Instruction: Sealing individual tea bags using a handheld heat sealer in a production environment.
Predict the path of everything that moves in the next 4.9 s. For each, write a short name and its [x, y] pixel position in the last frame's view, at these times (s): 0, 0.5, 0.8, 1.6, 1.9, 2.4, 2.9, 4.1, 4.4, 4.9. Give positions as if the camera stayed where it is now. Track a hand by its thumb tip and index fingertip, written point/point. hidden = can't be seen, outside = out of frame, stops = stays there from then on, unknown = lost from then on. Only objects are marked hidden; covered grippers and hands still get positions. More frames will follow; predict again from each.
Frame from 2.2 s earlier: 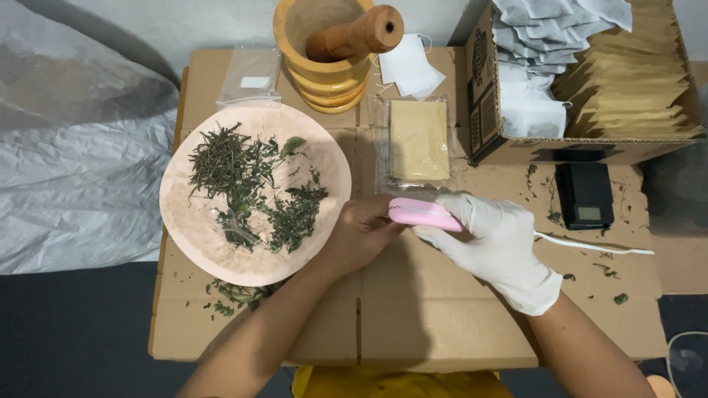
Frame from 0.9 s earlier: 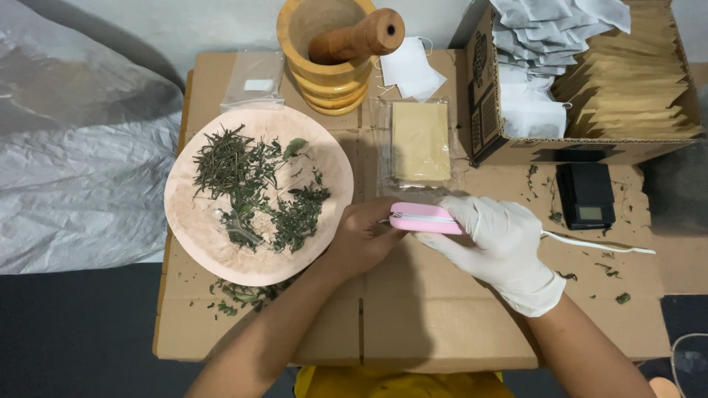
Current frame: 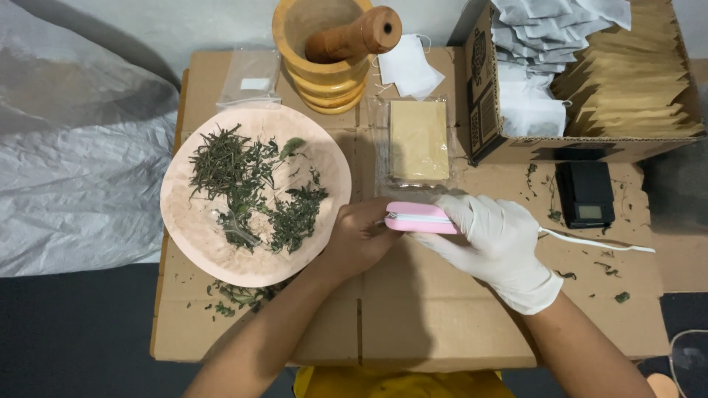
pink handheld heat sealer: [438, 219] [438, 216] [439, 215] [432, 225] [443, 232] [458, 215] [468, 200] [453, 211] [449, 214] [458, 212]
white filled tea bag: [404, 219] [404, 216] [406, 215] [390, 230] [394, 234] [399, 217] [384, 206] [412, 213] stops
left hand: [413, 213]/[417, 209] [413, 211]/[416, 205] [417, 213]/[423, 203] [412, 231]/[412, 235] [410, 234]/[393, 254] [407, 227]/[404, 234] [402, 202]/[404, 202] [410, 217]/[408, 194] [399, 215]/[399, 204] [392, 207]/[396, 206]
right hand: [427, 224]/[437, 209] [427, 221]/[437, 202] [426, 221]/[435, 202] [418, 232]/[433, 217] [424, 240]/[434, 227] [434, 228]/[445, 212] [448, 217]/[459, 200] [431, 222]/[447, 205] [429, 224]/[450, 212] [449, 217]/[464, 208]

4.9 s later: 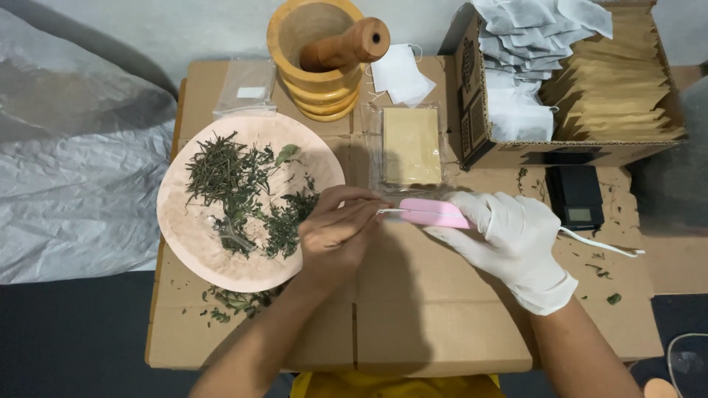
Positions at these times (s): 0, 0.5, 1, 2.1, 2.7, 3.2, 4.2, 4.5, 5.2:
pink handheld heat sealer: [449, 214] [458, 209] [451, 216] [441, 223] [451, 215] [436, 224] [433, 226] [434, 227] [440, 217]
left hand: [384, 209]/[387, 208] [380, 207]/[379, 201] [397, 228]/[397, 218] [402, 237]/[400, 251] [403, 231]/[404, 240] [410, 228]/[413, 224] [405, 229]/[412, 224] [407, 230]/[415, 221] [391, 220]/[394, 209]
right hand: [440, 219]/[455, 210] [423, 222]/[446, 204] [420, 232]/[436, 207] [423, 230]/[436, 217] [425, 226]/[438, 214] [419, 241]/[428, 211] [417, 237]/[426, 218] [414, 237]/[426, 221] [413, 230]/[432, 210]

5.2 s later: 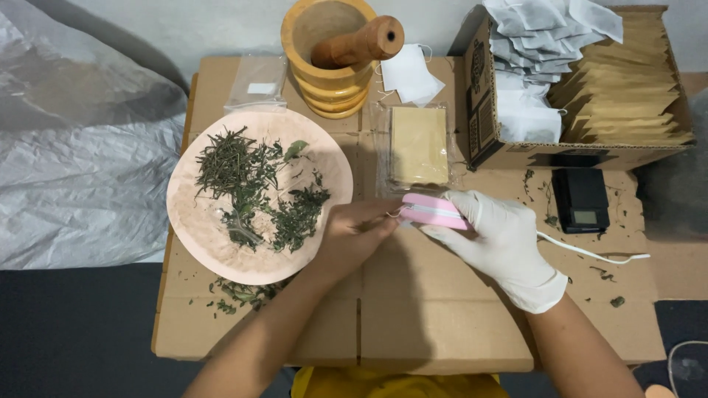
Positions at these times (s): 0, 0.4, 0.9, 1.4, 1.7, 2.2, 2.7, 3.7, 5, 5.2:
white filled tea bag: [409, 219] [411, 213] [408, 209] [404, 209] [402, 208] [403, 208] [403, 209] [398, 215] stops
left hand: [399, 216]/[403, 206] [394, 207]/[401, 197] [388, 196]/[395, 189] [410, 217]/[407, 180] [392, 201]/[396, 186] [390, 199]/[393, 193] [379, 196]/[381, 201] [374, 194]/[389, 198] [379, 195]/[378, 197] [377, 195]/[376, 197]

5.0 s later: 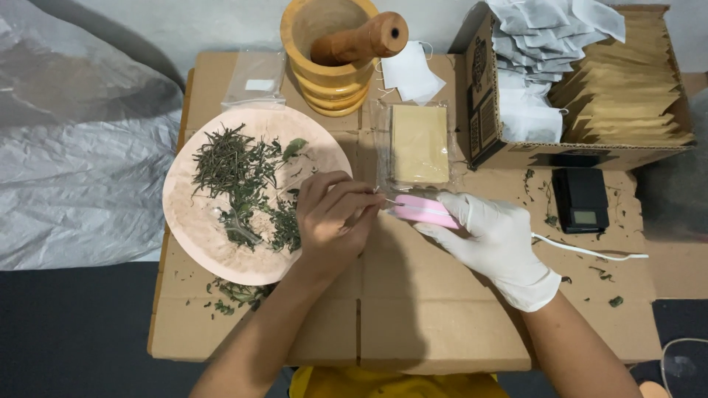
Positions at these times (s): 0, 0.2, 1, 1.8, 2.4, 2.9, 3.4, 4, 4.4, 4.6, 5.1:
pink handheld heat sealer: [442, 213] [444, 214] [446, 214] [449, 213] [455, 214] [461, 211] [463, 207] [442, 222] [449, 215] [446, 213] [443, 213]
white filled tea bag: [397, 212] [397, 213] [399, 211] [395, 204] [402, 225] [392, 212] [395, 216] [390, 224] [401, 230] [396, 231] [397, 226]
left hand: [379, 195]/[378, 197] [377, 194]/[376, 197] [371, 188]/[370, 195] [357, 177]/[358, 188] [400, 208]/[403, 205] [387, 197]/[385, 203] [396, 209]/[389, 207] [410, 229]/[410, 218] [414, 220]/[404, 237] [411, 219]/[397, 240] [406, 215]/[399, 237]
right hand: [411, 225]/[435, 208] [412, 226]/[436, 208] [414, 226]/[440, 207] [410, 226]/[433, 208] [413, 224]/[438, 206] [427, 221]/[446, 206] [432, 220]/[448, 201] [410, 234]/[427, 217] [428, 227]/[440, 209] [424, 223]/[434, 206] [421, 227]/[431, 206]

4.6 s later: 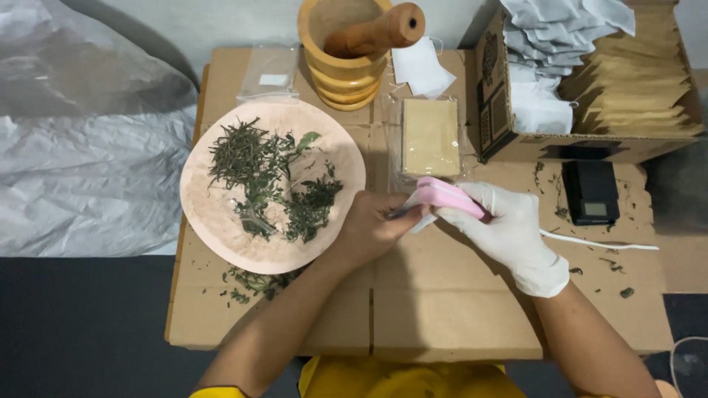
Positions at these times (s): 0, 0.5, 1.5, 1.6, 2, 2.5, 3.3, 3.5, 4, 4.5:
pink handheld heat sealer: [461, 199] [457, 201] [479, 205] [483, 210] [485, 222] [504, 215] stops
white filled tea bag: [414, 214] [417, 216] [375, 179] [373, 181] [431, 259] [428, 246] stops
kraft paper pouch: [430, 137] [430, 137] [430, 137] [430, 137] [430, 137] [430, 137] [432, 144] [422, 198] [419, 212] [416, 212]
left hand: [426, 206]/[412, 226] [420, 202]/[414, 224] [372, 171]/[374, 168] [369, 171]/[373, 165] [423, 249]/[438, 233] [424, 228]/[437, 218] [421, 210]/[416, 206] [429, 217]/[416, 186] [426, 209]/[421, 208] [425, 202]/[411, 209]
right hand: [438, 211]/[448, 194] [434, 215]/[444, 196] [445, 228]/[461, 190] [451, 234]/[468, 192] [452, 211]/[440, 200] [444, 194]/[444, 165] [451, 187]/[454, 186] [451, 214]/[446, 208] [451, 232]/[444, 210] [456, 219]/[451, 197]

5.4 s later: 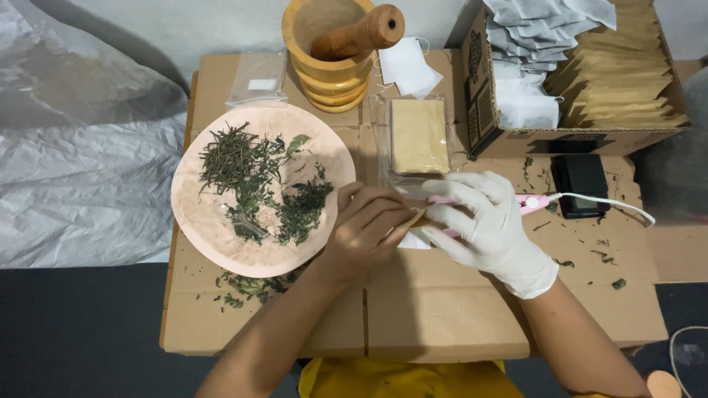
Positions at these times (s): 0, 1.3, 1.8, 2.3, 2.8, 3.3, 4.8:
white filled tea bag: [412, 238] [412, 238] [412, 238] [412, 238] [412, 238] hidden [478, 168]
kraft paper pouch: [409, 219] [399, 217] [389, 208] [383, 210] [404, 216] [402, 217] [393, 209]
left hand: [414, 217]/[411, 218] [413, 238]/[410, 186] [410, 238]/[417, 182] [409, 213]/[422, 201] [406, 221]/[409, 173] [407, 200]/[417, 184] [414, 227]/[421, 200]
right hand: [424, 226]/[433, 219] [406, 240]/[406, 231] [394, 251]/[414, 239] [398, 256]/[414, 240] [390, 254]/[412, 240] [394, 257]/[422, 241] [508, 162]/[510, 151]

